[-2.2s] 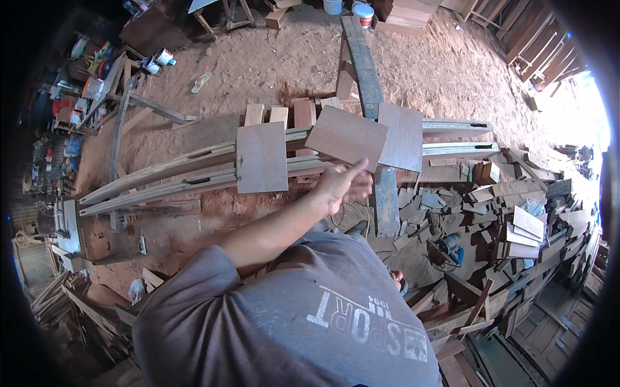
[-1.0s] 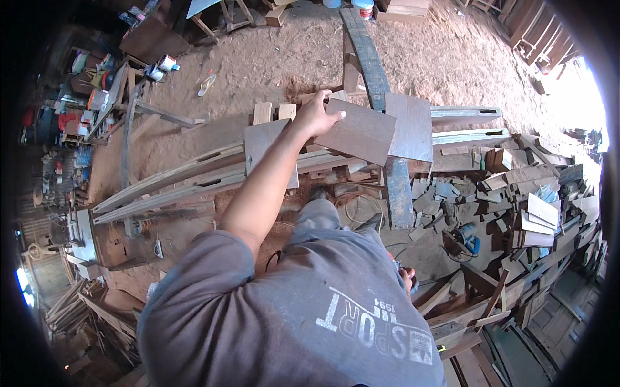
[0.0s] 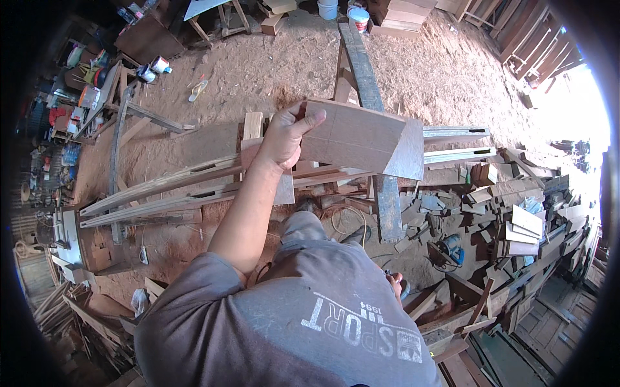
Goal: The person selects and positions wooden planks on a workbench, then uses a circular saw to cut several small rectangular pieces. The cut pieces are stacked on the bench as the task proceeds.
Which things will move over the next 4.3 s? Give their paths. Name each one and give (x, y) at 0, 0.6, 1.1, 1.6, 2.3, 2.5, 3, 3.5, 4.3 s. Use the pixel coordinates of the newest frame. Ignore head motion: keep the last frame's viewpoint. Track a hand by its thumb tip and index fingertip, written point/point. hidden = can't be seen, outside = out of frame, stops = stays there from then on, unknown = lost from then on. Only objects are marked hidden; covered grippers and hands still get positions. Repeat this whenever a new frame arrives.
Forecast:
small rectangular brown wooden board: (351, 136) (335, 117) (302, 126) (276, 141) (283, 150) (290, 152) (278, 161) (284, 162) hidden
red circular saw: (399, 284) (401, 284) (376, 284) (367, 288) (356, 311) (332, 306) (239, 240) (310, 279) (335, 311)
left hand: (322, 114)/(326, 108) (300, 95)/(301, 86) (263, 100)/(269, 92) (246, 139)/(246, 132) (262, 164)/(264, 149) (264, 169)/(267, 154) (261, 174)/(267, 159) (262, 149)/(258, 130) (404, 142)/(405, 108)
right hand: (386, 275)/(388, 279) (384, 274)/(388, 275) (370, 272)/(374, 276) (352, 284)/(360, 283) (362, 320)/(365, 314) (338, 336)/(350, 318) (232, 279)/(272, 265) (316, 299)/(329, 289) (335, 311)/(340, 311)

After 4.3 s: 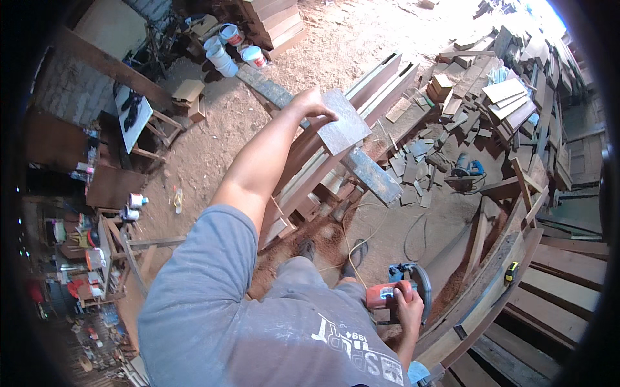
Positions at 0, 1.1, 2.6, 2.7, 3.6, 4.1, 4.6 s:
small rectangular brown wooden board: hidden (264, 221) (264, 221) (264, 221) (261, 228) (236, 213) (243, 207)
small rectangular brown wooden board: (339, 122) (232, 211) (232, 218) (234, 213) (245, 210) (228, 206) (233, 202)
red circular saw: (399, 291) (398, 260) (389, 273) (394, 276) (393, 272) (393, 274) (396, 268)
left hand: (337, 117)/(319, 94) (214, 225)/(228, 221) (205, 221)/(229, 222) (208, 219)/(229, 222) (237, 214)/(227, 202) (234, 220)/(218, 209) (242, 214)/(228, 209)
right hand: (398, 291)/(404, 289) (389, 257)/(390, 257) (389, 269)/(391, 270) (391, 270)/(393, 270) (386, 270)/(390, 269) (386, 267)/(391, 267) (384, 265)/(392, 267)

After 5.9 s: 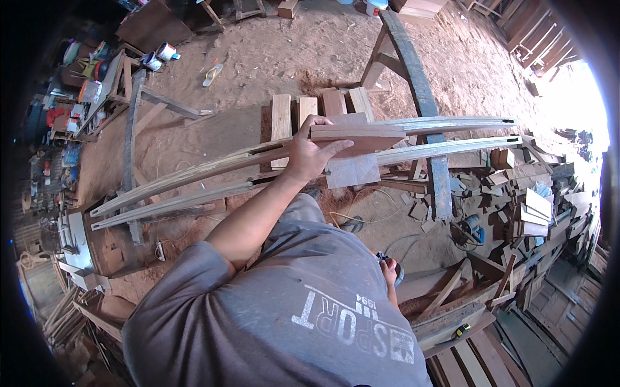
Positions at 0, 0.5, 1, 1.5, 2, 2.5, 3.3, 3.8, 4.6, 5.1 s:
red circular saw: (390, 266) (391, 266) (389, 270) (389, 268) (387, 268) (385, 270) (385, 269) (386, 270) (407, 267) (431, 232)
left hand: (351, 144)/(331, 126) (355, 149)/(336, 130) (354, 152)/(335, 134) (352, 148)/(335, 131) (351, 151)/(336, 130) (351, 148)/(335, 132) (352, 149)/(335, 130) (352, 150)/(336, 132) (349, 150)/(337, 129) (353, 152)/(344, 134)
right hand: (383, 261)/(384, 264) (382, 260)/(385, 262) (382, 263)/(383, 266) (382, 262)/(382, 264) (382, 262)/(383, 264) (380, 265)/(381, 265) (380, 264)/(380, 267) (380, 264)/(381, 266) (416, 268)/(415, 263) (453, 290)/(459, 269)

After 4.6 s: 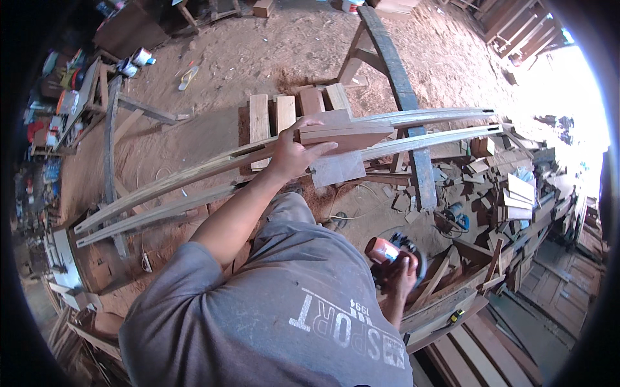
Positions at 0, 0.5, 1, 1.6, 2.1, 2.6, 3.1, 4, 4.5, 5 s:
small rectangular brown wooden board: (346, 137) (351, 140) (331, 149) (328, 155) stops
small rectangular brown wooden board: (345, 128) (350, 131) (332, 142) (329, 149) stops
red circular saw: (397, 259) (425, 224) (366, 168) (353, 160) (357, 154) (362, 158) (357, 148) (359, 149) stops
left hand: (334, 147)/(322, 126) (339, 149)/(329, 131) (339, 155)/(334, 140) (334, 164)/(333, 142) stops
right hand: (406, 260)/(405, 255) (453, 279)/(455, 258) (390, 204)/(399, 200) (375, 186)/(388, 192) (375, 176)/(388, 181) (369, 189)/(398, 179) (367, 169)/(393, 171) (375, 172)/(395, 182) (371, 172)/(393, 184) (369, 180)/(398, 176)

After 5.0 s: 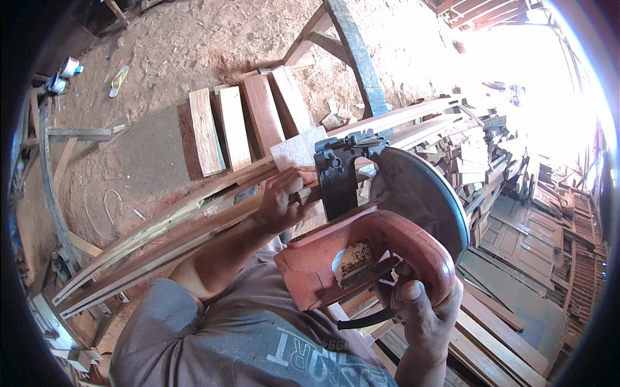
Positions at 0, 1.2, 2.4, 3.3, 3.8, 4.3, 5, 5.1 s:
small rectangular brown wooden board: (313, 194) (312, 195) (312, 197) (313, 198) hidden hidden (322, 152) (318, 149)
small rectangular brown wooden board: (312, 187) (311, 187) (311, 190) (312, 191) hidden hidden (321, 130) (318, 119)
red circular saw: (378, 230) (377, 226) (377, 221) (377, 214) (379, 199) (386, 175) (420, 255) (412, 255)
left hand: (322, 198)/(317, 180) (322, 197)/(317, 179) (324, 198)/(319, 184) (321, 200)/(320, 181) (369, 247)/(392, 210) (346, 198)/(356, 172) (313, 156)/(302, 138) (310, 147)/(301, 128)
right hand: (402, 286)/(406, 244) (410, 279)/(406, 253) (405, 277)/(409, 237) (413, 264)/(408, 239) (394, 240)/(388, 205) (394, 176)/(371, 155) (448, 281)/(438, 265) (431, 273)/(425, 261)

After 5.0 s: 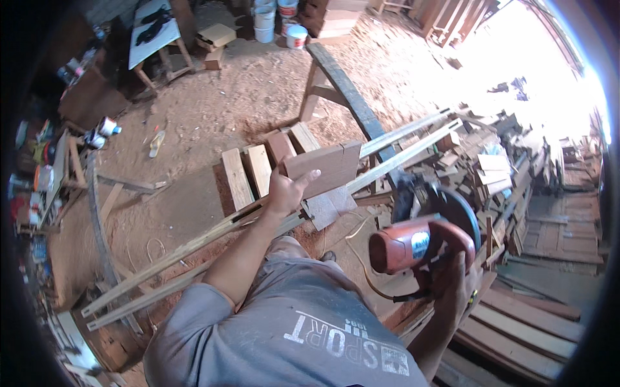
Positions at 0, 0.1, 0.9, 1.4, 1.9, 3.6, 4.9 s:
small rectangular brown wooden board: (325, 170) (319, 166) (326, 197) (305, 197) (297, 217) (330, 202) (342, 188)
small rectangular brown wooden board: (321, 153) (314, 143) (309, 166) (300, 194) (295, 215) (326, 199) (340, 175)
red circular saw: (426, 237) (426, 248) (386, 265) (388, 269) (390, 277) (385, 284) (379, 288)
left hand: (317, 174)/(308, 162) (312, 164)/(304, 153) (315, 195)/(303, 179) (293, 199)/(282, 189) (289, 224)/(285, 221) (323, 227)/(333, 216) (333, 189)/(326, 166)
right hand: (460, 255)/(449, 245) (448, 260)/(442, 252) (378, 263)/(378, 267) (375, 264)/(376, 265) (378, 272)/(376, 272) (377, 277)/(377, 281) (376, 283)/(376, 285)

